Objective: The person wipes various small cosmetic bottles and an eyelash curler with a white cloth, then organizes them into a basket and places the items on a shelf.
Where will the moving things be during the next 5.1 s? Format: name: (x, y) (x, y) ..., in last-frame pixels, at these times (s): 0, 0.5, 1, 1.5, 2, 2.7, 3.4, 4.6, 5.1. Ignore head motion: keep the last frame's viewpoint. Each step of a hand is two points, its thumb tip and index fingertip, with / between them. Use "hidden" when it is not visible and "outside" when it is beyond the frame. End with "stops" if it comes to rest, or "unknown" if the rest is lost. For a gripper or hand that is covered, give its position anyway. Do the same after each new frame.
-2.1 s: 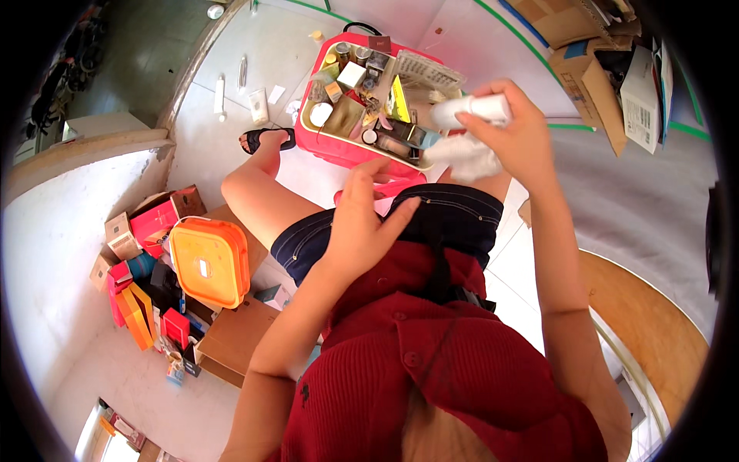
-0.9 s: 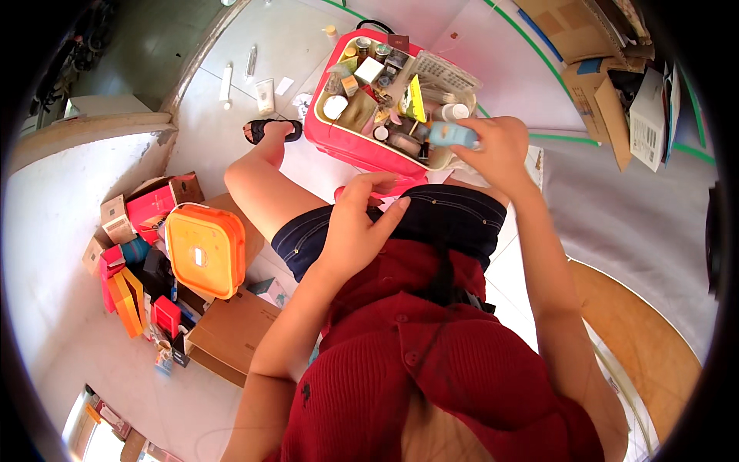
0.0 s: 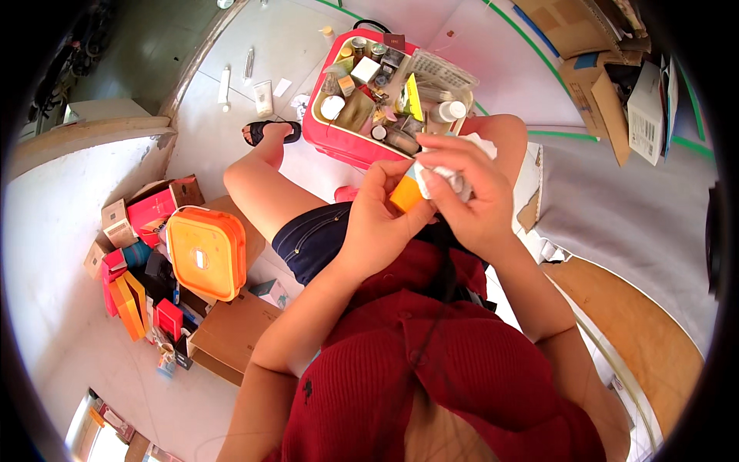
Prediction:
white cloth: (453, 173) (444, 160) (458, 142) (464, 143) (466, 140) (446, 149) (454, 153) (496, 145) (456, 111)
blue bottle with orange cap: (413, 186) (419, 186) (407, 193) (414, 179) (408, 150) (402, 156) (409, 180) (473, 132) (431, 125)
left hand: (432, 198)/(419, 167) (426, 208)/(411, 171) (423, 208)/(410, 169) (411, 200)/(407, 165) (378, 158)/(409, 163) (374, 169)/(424, 178) (379, 176)/(421, 189) (396, 113)/(387, 93) (385, 112)/(384, 94)
right hand: (436, 172)/(428, 151) (438, 158)/(423, 142) (429, 182)/(411, 161) (463, 166)/(443, 127) (478, 137)/(474, 98) (477, 127)/(460, 95) (454, 179)/(432, 161) (478, 141)/(491, 117) (441, 135)/(442, 111)

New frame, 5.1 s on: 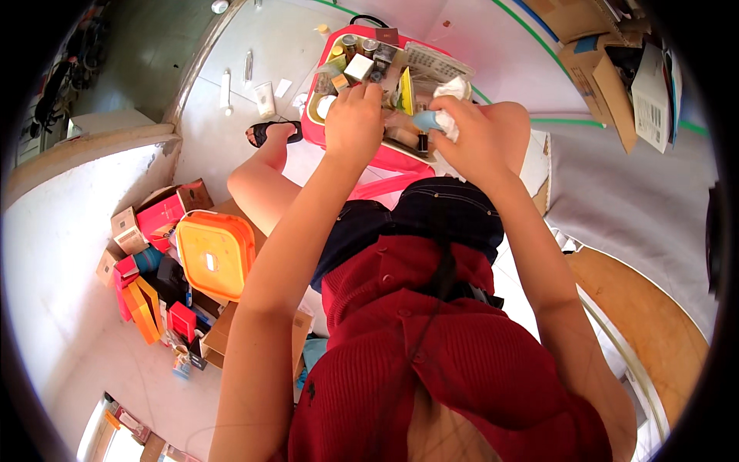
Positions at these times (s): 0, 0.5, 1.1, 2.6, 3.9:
white cloth: (451, 104) (486, 137) (493, 141) (427, 60) (381, 197)
blue bottle with orange cap: (426, 120) (458, 127) (467, 128) (419, 91) (426, 93)
left hand: (380, 110)/(377, 91) (404, 108)/(402, 66) (404, 106)/(399, 78) (381, 102)/(380, 84) (365, 171)/(371, 158)
right hand: (437, 130)/(437, 105) (470, 137)/(476, 114) (477, 138)/(484, 117) (434, 86)/(423, 73) (412, 133)/(402, 121)

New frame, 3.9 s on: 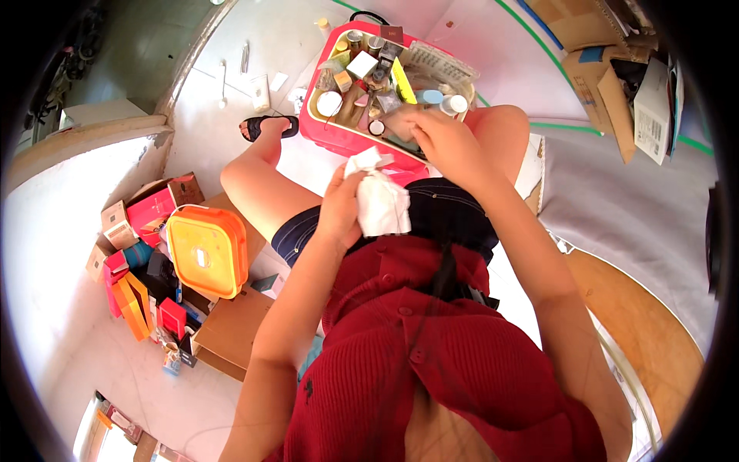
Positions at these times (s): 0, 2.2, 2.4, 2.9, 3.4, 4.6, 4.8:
translucent plastic case: (400, 122) (363, 51) stops
right hand: (413, 133)/(403, 121) (403, 106)/(397, 104) (412, 120)/(417, 116) (406, 116)/(413, 113) (409, 117)/(412, 113) (460, 114)/(456, 99) (415, 132)/(410, 125)

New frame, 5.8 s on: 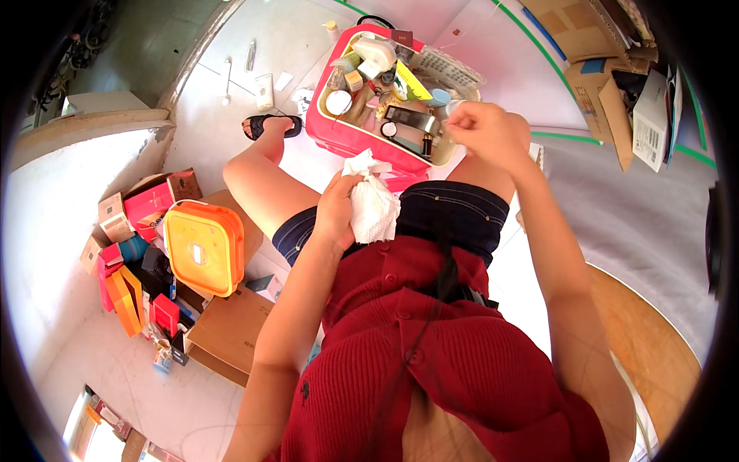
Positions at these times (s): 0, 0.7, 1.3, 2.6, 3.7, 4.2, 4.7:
white cloth: (373, 200) (376, 200) (371, 202) (389, 181) (396, 194) (369, 188) (373, 188)
slim pale blue stick: hidden hidden hidden (431, 145) (432, 118) (404, 128) (404, 128)
black sachet: (408, 143) (408, 143) (408, 143) hidden hidden hidden (421, 128)
left hand: (358, 176)/(369, 166) (362, 175)/(372, 165) (358, 178)/(368, 168) (357, 148)/(386, 144) (378, 170)/(390, 169) (344, 163)/(358, 159) (349, 160)/(366, 155)
right hand: (453, 131)/(453, 129) (431, 130)/(428, 118) (430, 132)/(438, 125) (436, 143)/(436, 141) (435, 118)/(438, 110) (421, 146)/(423, 145) (452, 126)/(453, 123)

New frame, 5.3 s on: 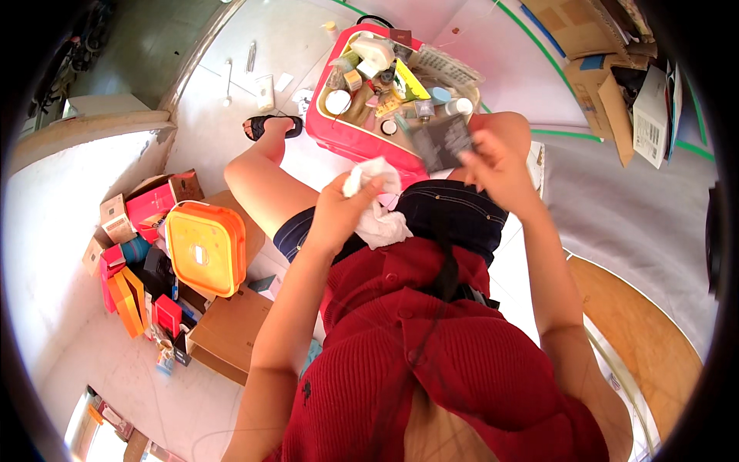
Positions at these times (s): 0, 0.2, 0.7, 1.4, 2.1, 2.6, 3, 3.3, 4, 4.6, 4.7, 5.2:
white cloth: (378, 206) (343, 192) (360, 191) (368, 184) (358, 191) (352, 191) (358, 195) (363, 192) (353, 189) (342, 195) (345, 192) (387, 209)
translucent plastic case: (374, 51) (374, 51) (374, 51) (374, 51) (368, 49) (430, 141) hidden hidden hidden hidden hidden hidden
black sachet: (442, 143) (452, 116) (407, 143) (407, 148) hidden hidden hidden hidden hidden hidden hidden hidden
small brown box: (401, 37) (401, 37) (401, 37) (401, 37) (401, 37) (401, 37) (401, 37) (401, 37) (401, 37) (398, 38) (406, 37) (424, 160)
left hand: (378, 180)/(378, 178) (338, 162)/(344, 164) (346, 161)/(353, 159) (354, 153)/(361, 151) (341, 160)/(349, 160) (339, 162)/(346, 161) (346, 165)/(354, 162) (351, 163)/(357, 159) (338, 158)/(345, 157) (323, 169)/(332, 162) (321, 164)/(334, 162) (374, 157)/(395, 146)
right hand: (464, 152)/(462, 145) (480, 129)/(477, 117) (424, 141)/(426, 142) (425, 147)/(421, 144) (380, 60)/(385, 43) (443, 144)/(442, 126) (440, 136)/(437, 132) (424, 132)/(423, 126) (424, 136)/(431, 134) (392, 47)/(399, 41) (398, 41)/(406, 36) (447, 156)/(428, 129)

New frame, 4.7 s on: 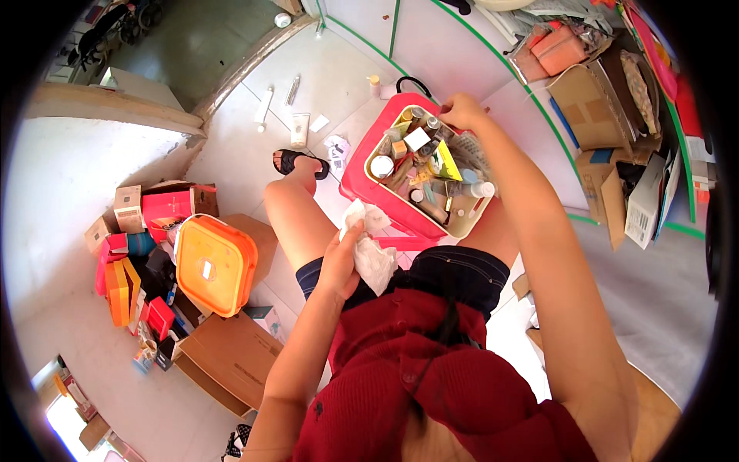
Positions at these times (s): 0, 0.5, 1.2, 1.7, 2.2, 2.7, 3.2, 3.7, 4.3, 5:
white cloth: (372, 248) (412, 271) (377, 274) (372, 260) (386, 258) (402, 261) (399, 269) (391, 271) (396, 267) (397, 268)
slim pale blue stick: (428, 193) (428, 193) (428, 193) (428, 193) (428, 193) hidden hidden hidden (486, 174) (481, 163)
small brown box: (443, 111) (448, 234) (380, 229) (372, 216) (386, 214) (403, 219) (399, 227) (391, 228) (397, 224) (398, 227)
cream basket of cosmetics: (430, 172) (430, 172) (429, 169) (431, 155) (437, 142) stops
left hand: (356, 220)/(366, 219) (412, 228)/(426, 218) (359, 216)/(386, 225) (351, 204)/(377, 210) (373, 202)/(394, 212) (391, 208)/(409, 216) (389, 216)/(405, 227) (376, 219)/(396, 228) (383, 215)/(403, 223) (384, 216)/(403, 226)
right hand: (437, 115)/(444, 110) (470, 236)/(458, 210) (462, 214)/(473, 202) (472, 198)/(480, 179) (485, 178)/(489, 164) (446, 169)/(441, 164) (433, 160)/(432, 153) (435, 160)/(437, 160) (489, 174)/(491, 161) (491, 168)/(489, 157)

